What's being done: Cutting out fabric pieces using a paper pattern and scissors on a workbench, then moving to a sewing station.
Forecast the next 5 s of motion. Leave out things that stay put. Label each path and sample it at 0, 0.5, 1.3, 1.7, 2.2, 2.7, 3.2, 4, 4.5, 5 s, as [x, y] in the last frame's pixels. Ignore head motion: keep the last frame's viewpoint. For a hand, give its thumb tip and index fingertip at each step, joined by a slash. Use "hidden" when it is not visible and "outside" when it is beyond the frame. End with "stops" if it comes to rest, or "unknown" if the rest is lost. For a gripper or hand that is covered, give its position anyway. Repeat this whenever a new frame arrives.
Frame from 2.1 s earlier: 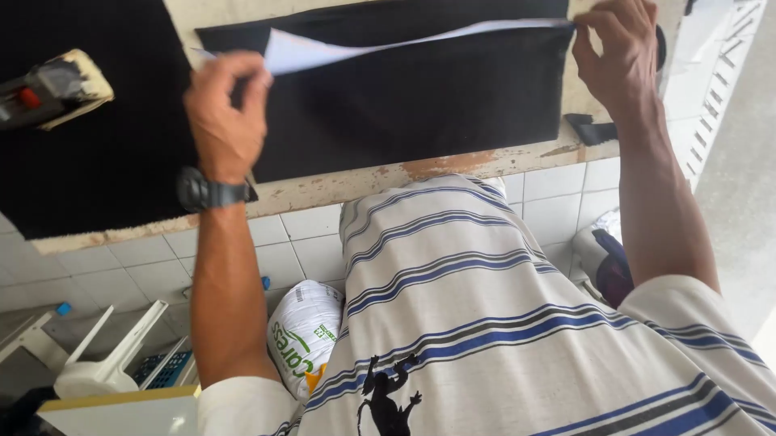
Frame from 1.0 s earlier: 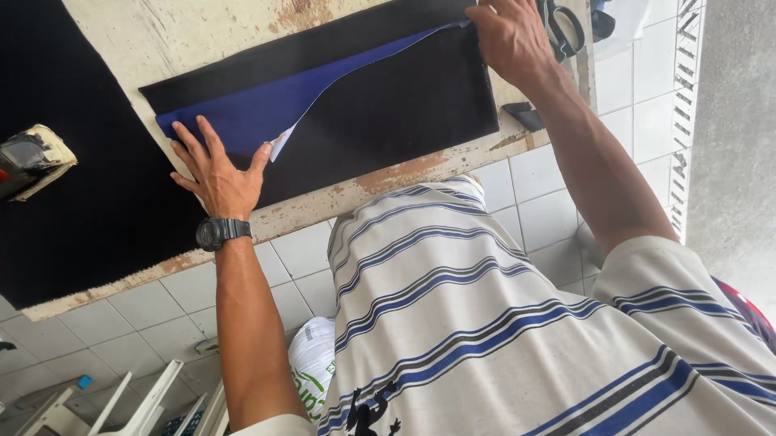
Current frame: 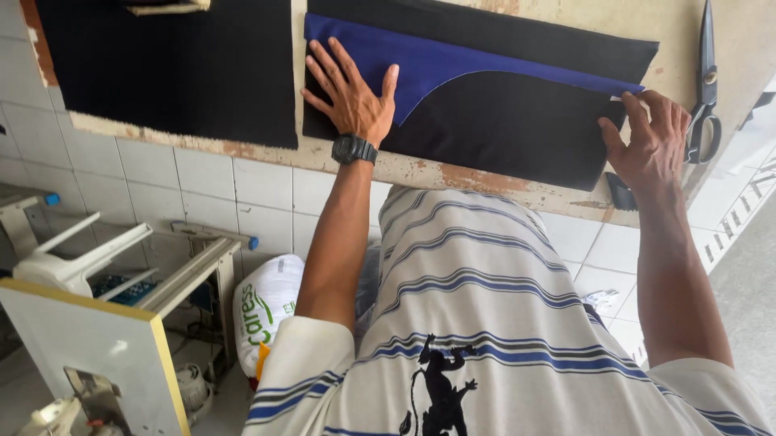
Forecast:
blue curved pattern piece: [430, 65] [467, 40] [550, 38] [535, 50] [585, 87] stops
folded black fabric rectangle: [479, 109] [480, 96] [485, 83] [474, 95] [480, 116] stops
large tailor's scissors: [707, 91] [707, 91] [707, 91] [715, 119] [720, 146] [683, 158] [681, 152] [640, 132] [634, 124] [614, 114]
left hand: [396, 64]/[330, 41] [405, 31]/outside [615, 159]/[634, 133] [608, 164]/[624, 133] [602, 167]/[622, 137] stops
right hand: [602, 114]/[623, 94] [602, 142]/[628, 129] [692, 156]/[690, 140] [699, 161]/[734, 121] [729, 195]/[735, 164] [713, 202]/[706, 174] [709, 188]/[711, 175] [667, 171]/[672, 156] [655, 162]/[665, 148] [628, 149]/[640, 131]

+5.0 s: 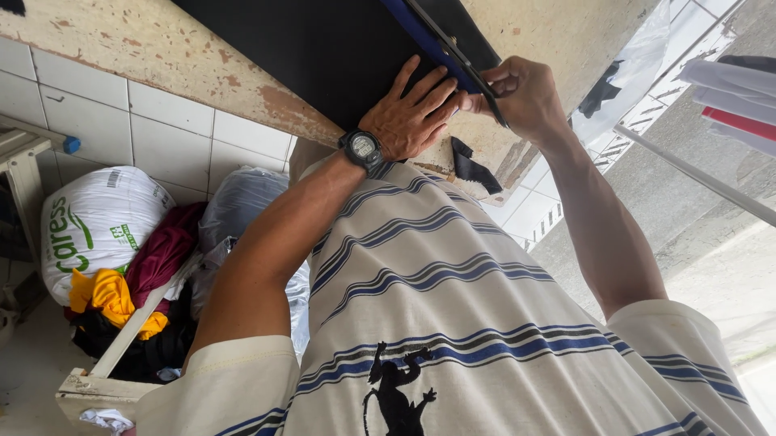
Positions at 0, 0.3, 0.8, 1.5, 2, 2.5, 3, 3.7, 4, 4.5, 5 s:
large tailor's scissors: [458, 57] [450, 47] [424, 21] outside outside outside outside outside outside outside outside
right hand: [462, 104]/[482, 85] [456, 99]/[475, 76] [426, 69]/[448, 53] [395, 32]/[427, 19] [375, 14]/[401, 12] outside outside outside outside outside outside

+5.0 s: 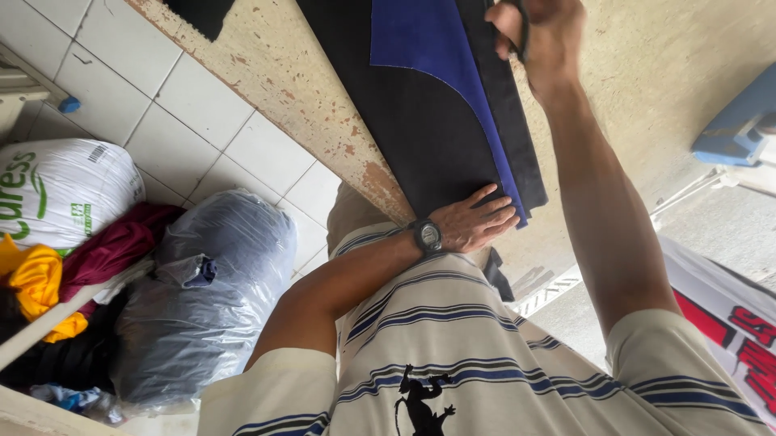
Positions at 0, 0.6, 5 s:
large tailor's scissors: [515, 15] [569, 253] [545, 224]
narrow black fabric strip: [503, 97] [536, 94] hidden
left hand: [496, 238]/[517, 220] [505, 81]/[512, 8] outside
right hand: [488, 2]/[499, 0] [537, 269]/[553, 263] [616, 113]/[617, 94]

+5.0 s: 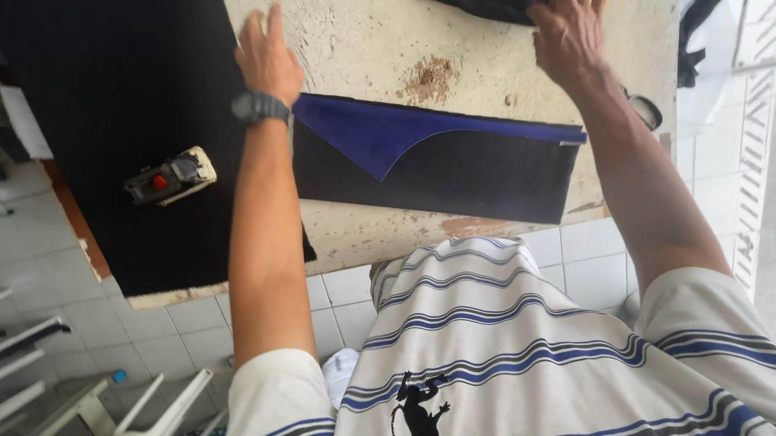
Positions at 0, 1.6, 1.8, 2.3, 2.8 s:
large tailor's scissors: [638, 109] [638, 109] [615, 75] [637, 60] [637, 60]
large dark fabric panel: [497, 7] outside outside outside [386, 3]
left hand: [282, 50]/[277, 5] outside outside [308, 7]/outside [323, 23]/[325, 13]
right hand: [552, 14]/[532, 14] [590, 63]/[606, 24] [634, 76]/[623, 43] unknown

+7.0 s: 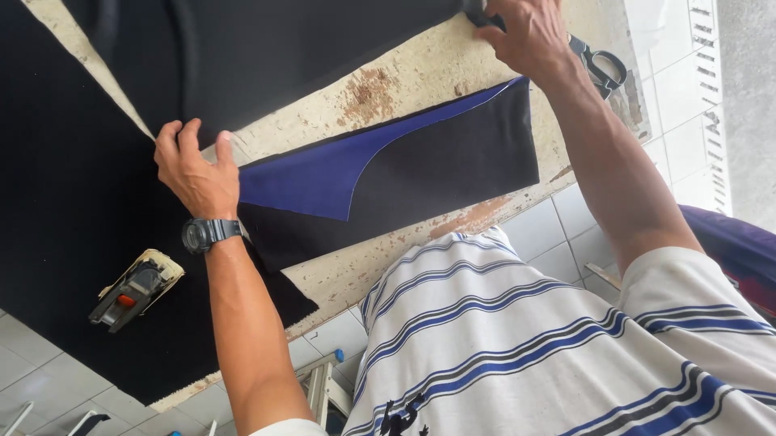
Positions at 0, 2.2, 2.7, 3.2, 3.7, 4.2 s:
large dark fabric panel: [267, 42] [298, 110] [327, 86] [296, 130] stops
left hand: [227, 135]/[199, 123] [199, 171]/[200, 174] [219, 174]/[220, 176] [200, 146]/[186, 124] [347, 210]/[309, 194] [335, 203]/[310, 189]

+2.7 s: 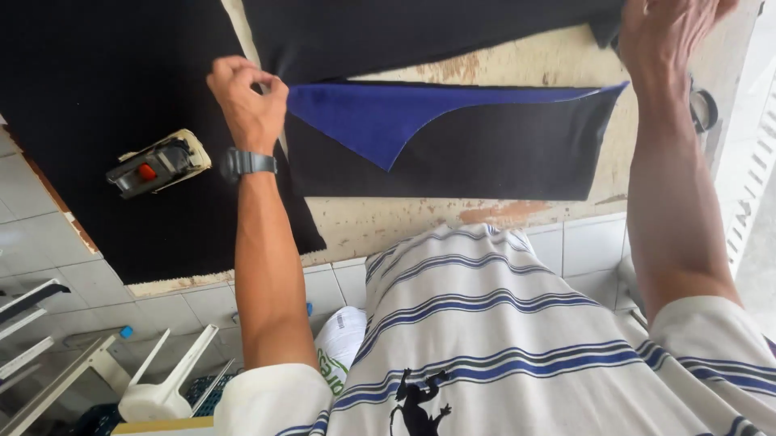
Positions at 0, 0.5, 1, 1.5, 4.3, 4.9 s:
blue curved pattern piece: [403, 111] [403, 111] [395, 118] [395, 119] [394, 126] [394, 126]
large tailor's scissors: [700, 103] [700, 103] [700, 103] [700, 103] [700, 103] [719, 111]
large dark fabric panel: [418, 27] [398, 44] stops
left hand: [272, 82]/[273, 85] [268, 43]/[265, 14] [384, 164]/[353, 134] [375, 152]/[357, 130] [297, 79]/[290, 55] [633, 117]/[645, 100]

